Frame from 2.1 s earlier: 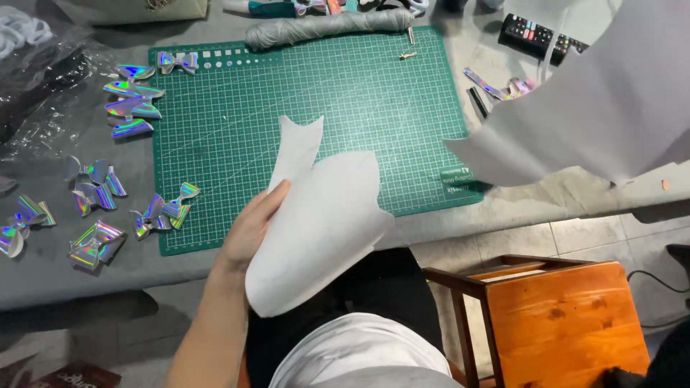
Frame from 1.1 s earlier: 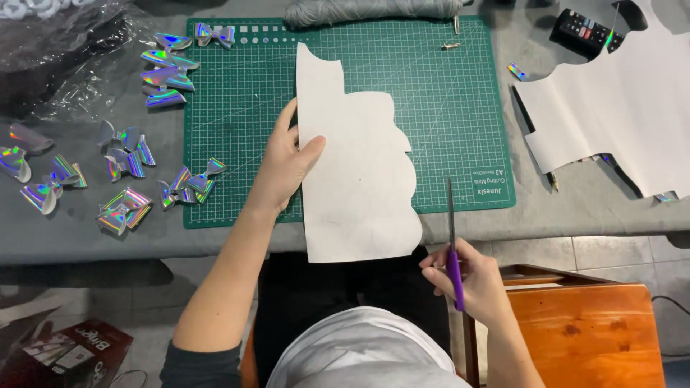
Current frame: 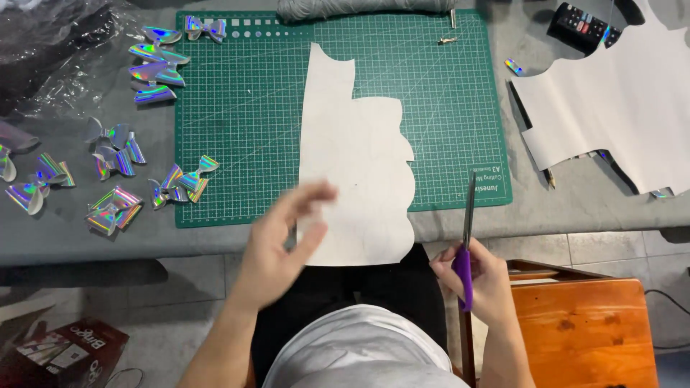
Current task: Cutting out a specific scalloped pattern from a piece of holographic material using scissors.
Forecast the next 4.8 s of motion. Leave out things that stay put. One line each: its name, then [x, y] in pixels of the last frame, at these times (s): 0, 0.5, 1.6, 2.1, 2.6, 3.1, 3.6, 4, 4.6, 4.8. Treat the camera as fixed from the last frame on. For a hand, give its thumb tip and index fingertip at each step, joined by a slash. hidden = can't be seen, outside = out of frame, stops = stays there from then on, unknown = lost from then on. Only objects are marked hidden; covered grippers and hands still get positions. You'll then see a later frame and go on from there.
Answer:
small white scalloped sheet with traced outlines: [354, 167] [356, 172] [363, 178] stops
purple-handled scissors: [466, 245] [465, 250] [468, 237] [434, 335] [393, 316] [388, 305] stops
left hand: [326, 230]/[324, 191] [379, 267]/[392, 262] [337, 264]/[352, 266] [357, 268]/[369, 275] [364, 270]/[374, 272] stops
right hand: [437, 262]/[447, 259] [437, 266]/[446, 263] [434, 256]/[447, 251] [431, 383]/[436, 351] [384, 356]/[396, 340] [375, 340]/[390, 326] [376, 339]/[391, 326] [376, 338]/[393, 329] stops

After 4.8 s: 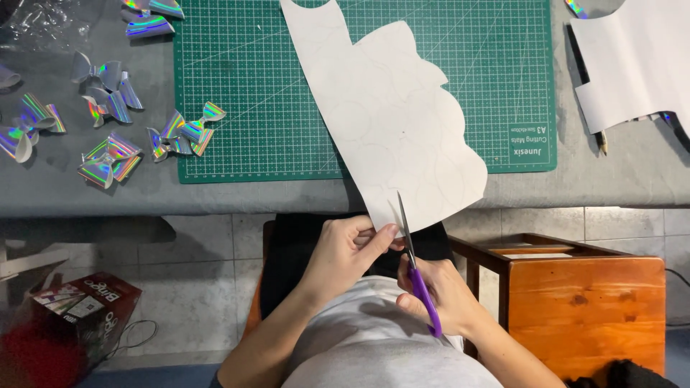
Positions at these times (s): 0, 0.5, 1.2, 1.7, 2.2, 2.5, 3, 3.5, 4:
small white scalloped sheet with traced outlines: [394, 121] [418, 115] [409, 115] [403, 118] [404, 117] [409, 119] [417, 120] [414, 123] [415, 126]
purple-handled scissors: [413, 264] [439, 250] [446, 239] [446, 239] [447, 240] [447, 242] [445, 241] [447, 246] [447, 252]
left hand: [391, 228]/[398, 233] [419, 204]/[403, 163] [425, 199]/[420, 191] [425, 201]/[420, 196] [422, 201]/[416, 191] [425, 201]/[417, 181] [434, 209]/[424, 194] [430, 212]/[421, 188] [426, 217]/[417, 184]
right hand: [399, 300]/[415, 288] [424, 292]/[422, 276] [442, 284]/[416, 261] [440, 277]/[414, 259] [438, 278]/[418, 266] [433, 278]/[422, 270] [430, 281]/[415, 262] [434, 286]/[422, 273] [438, 296]/[430, 285]

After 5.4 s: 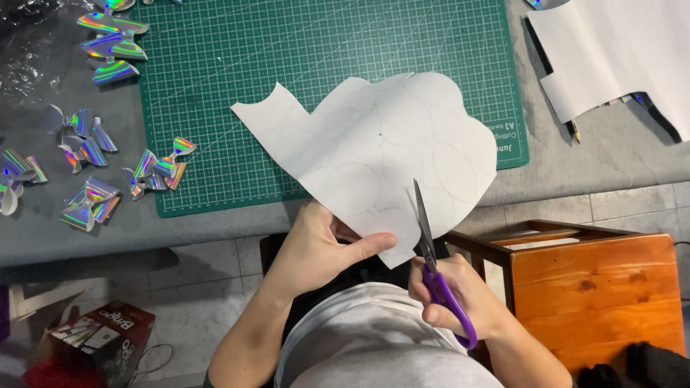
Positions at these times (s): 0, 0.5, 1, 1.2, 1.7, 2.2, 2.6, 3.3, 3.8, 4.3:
small white scalloped sheet with traced outlines: [386, 153] [390, 160] [390, 163] [391, 166] [401, 160] [404, 162] [406, 163] [409, 169] [410, 165] [407, 161]
left hand: [390, 240]/[382, 205] [390, 247]/[381, 219] [386, 249]/[379, 220] [386, 253]/[376, 223] [386, 236]/[360, 175] [389, 238]/[359, 162] [388, 240]/[361, 167] [386, 244]/[364, 165] [389, 239]/[365, 169] [389, 233]/[367, 164]
right hand: [431, 319]/[435, 304] [435, 318]/[434, 296] [437, 322]/[449, 301] [438, 323]/[452, 302] [435, 317]/[449, 298] [439, 314]/[442, 292] [438, 314]/[451, 291] [442, 320]/[461, 294] [443, 314]/[461, 288] [451, 312]/[459, 288]

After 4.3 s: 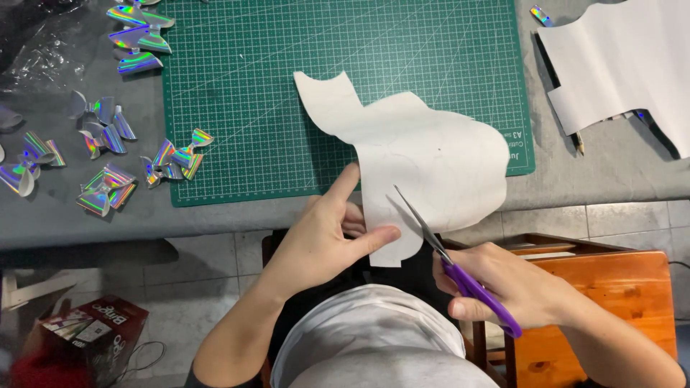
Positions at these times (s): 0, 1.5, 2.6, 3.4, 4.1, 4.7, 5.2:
purple-handled scissors: [448, 262] [450, 262] [450, 249] [451, 247] [449, 246] [444, 246] [418, 271]
left hand: [397, 232]/[378, 164] [394, 253]/[388, 172] [391, 240]/[387, 161] [386, 239]/[373, 157] [386, 237]/[375, 157] [382, 235]/[376, 167] [389, 236]/[373, 166]
right hand: [457, 312]/[462, 292] [462, 319]/[481, 289] [469, 309]/[483, 278] [466, 306]/[490, 273] [461, 301]/[488, 266] [461, 300]/[479, 276] [414, 313]/[419, 296]

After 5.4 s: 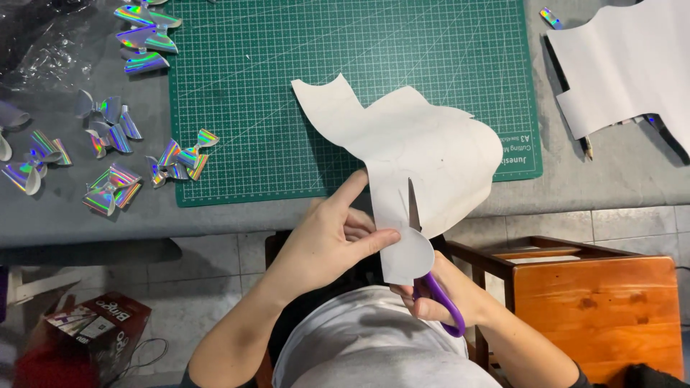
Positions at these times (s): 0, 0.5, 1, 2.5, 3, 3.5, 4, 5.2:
small white scalloped sheet with traced outlines: [413, 161] [415, 160] [414, 161] [421, 162] [425, 150] [420, 149] [426, 151] [429, 157]
purple-handled scissors: [425, 276] [426, 282] [424, 282] [429, 287] [433, 260] [437, 258] [439, 263] [446, 229]
left hand: [397, 236]/[383, 167] [400, 239]/[385, 168] [397, 222]/[387, 169] [400, 220]/[386, 163] [422, 216]/[415, 198] [424, 220]/[416, 217] [422, 221]/[419, 215] [415, 224]/[411, 192]
right hand: [415, 309]/[406, 289] [413, 308]/[398, 282] [407, 307]/[407, 292] [407, 304]/[409, 280] [401, 286]/[408, 271] [406, 288]/[408, 269] [410, 288]/[415, 275] [420, 294]/[428, 287]

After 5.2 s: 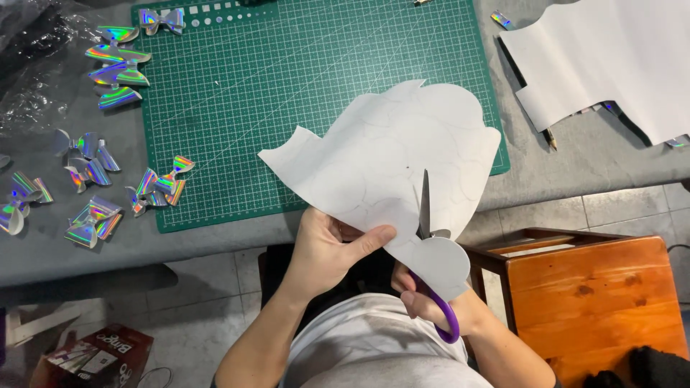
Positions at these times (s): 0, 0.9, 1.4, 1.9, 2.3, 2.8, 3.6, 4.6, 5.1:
small white scalloped sheet with traced outlines: [395, 164] [401, 173] [410, 176] [378, 160] [393, 173] [398, 177] stops
purple-handled scissors: [425, 232] [420, 236] [420, 230] [417, 275] [409, 243] [413, 247] [418, 255] stops
left hand: [388, 228]/[382, 199] [381, 234]/[371, 199] [379, 224]/[357, 183] [371, 210]/[339, 159] [383, 222]/[357, 172] [383, 226]/[358, 177] [384, 232]/[358, 173] [382, 238]/[361, 179] [379, 231]/[358, 167]
right hand: [405, 298]/[413, 291] [412, 301]/[409, 291] [409, 296]/[406, 288] [397, 299]/[396, 292] [413, 297]/[383, 288] [413, 300]/[402, 299] [420, 302]/[399, 267] [425, 310]/[422, 293] [422, 306]/[413, 281]

